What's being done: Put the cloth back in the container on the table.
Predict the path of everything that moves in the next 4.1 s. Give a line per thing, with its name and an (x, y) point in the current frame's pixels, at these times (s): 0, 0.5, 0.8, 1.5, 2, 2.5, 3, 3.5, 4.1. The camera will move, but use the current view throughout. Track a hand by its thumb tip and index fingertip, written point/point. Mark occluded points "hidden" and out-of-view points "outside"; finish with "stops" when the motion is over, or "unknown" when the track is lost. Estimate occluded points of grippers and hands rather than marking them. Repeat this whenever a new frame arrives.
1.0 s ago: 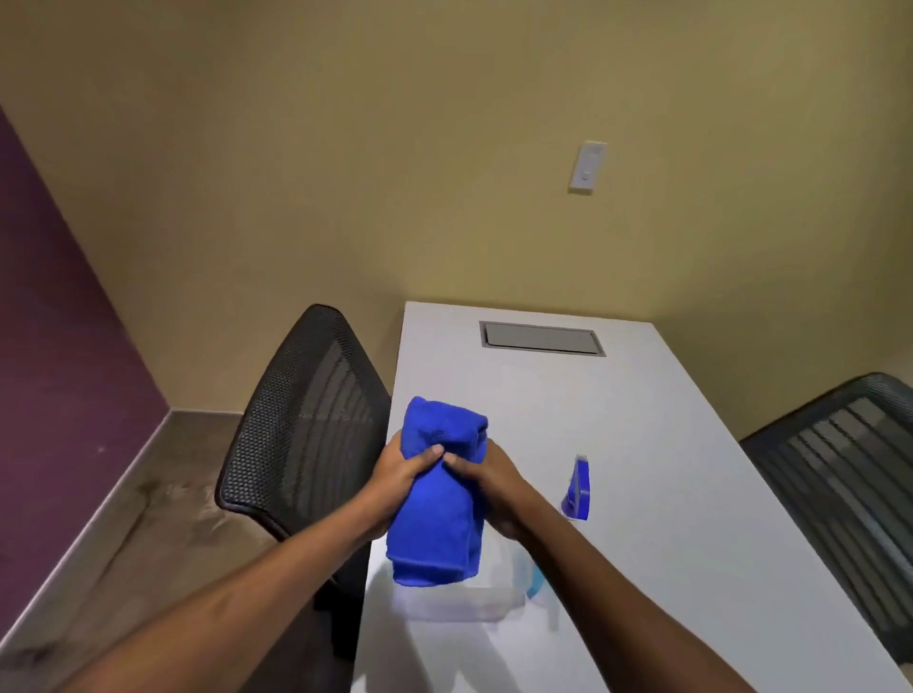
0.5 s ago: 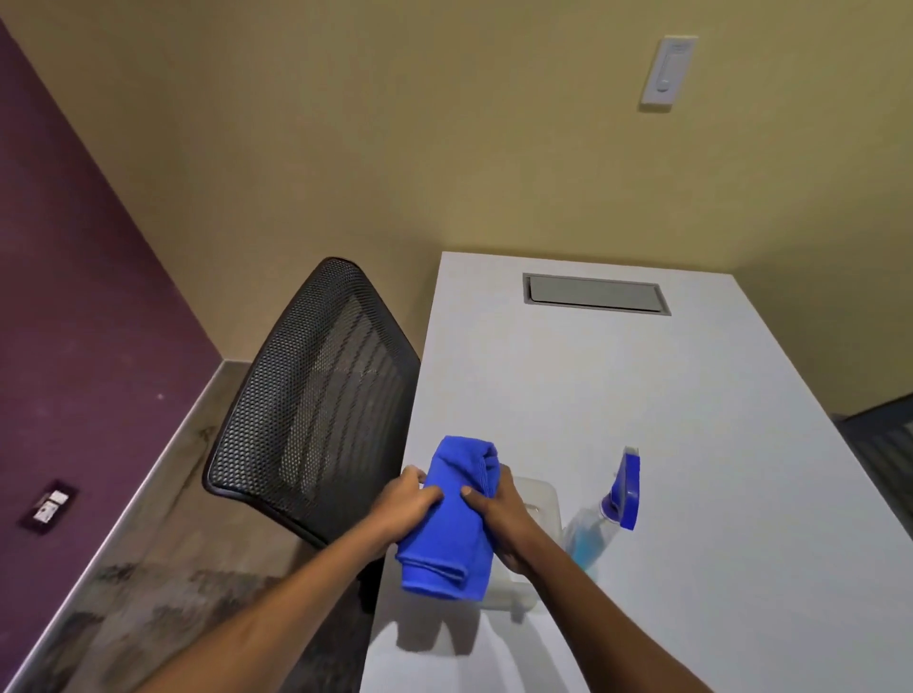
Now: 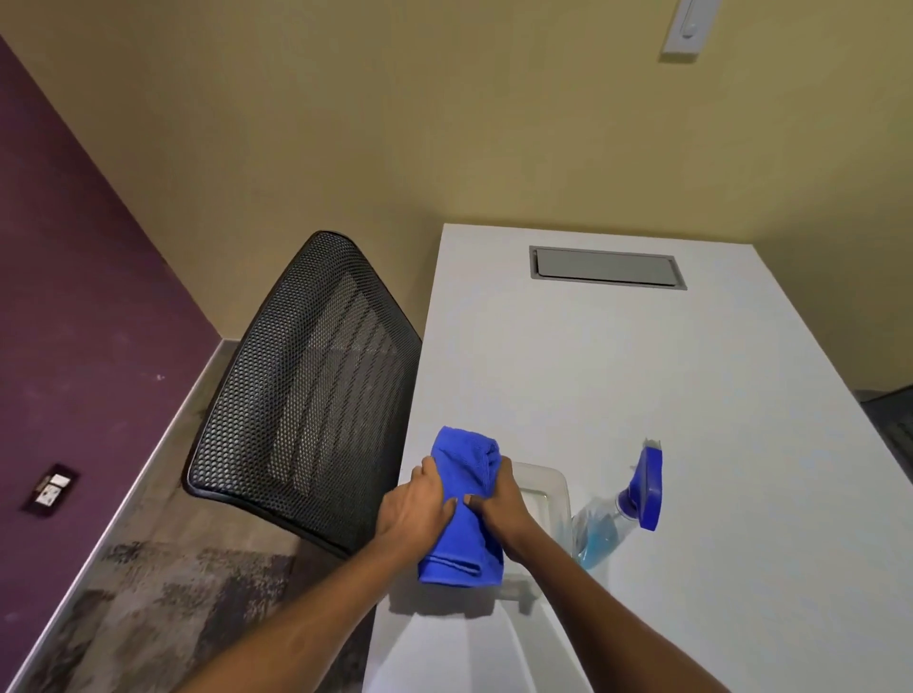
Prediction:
spray bottle with blue trigger: (619, 514) (619, 514) (619, 514) (619, 514) (619, 514) (619, 514) (642, 495) (578, 467) (546, 510)
left hand: (456, 492)/(432, 472) (461, 508)/(453, 495) (462, 519)/(450, 504) (450, 518)/(454, 487) (479, 521)/(460, 465) (519, 569)/(498, 495) (524, 571)/(498, 496) (522, 567)/(491, 481) (520, 570)/(481, 479)
right hand: (466, 497)/(478, 464) (472, 510)/(465, 502) (467, 517)/(476, 502) (447, 538)/(472, 486) (497, 525)/(501, 525) (567, 531)/(636, 516) (606, 506)/(645, 487) (544, 485)/(576, 460) (514, 529)/(552, 494)

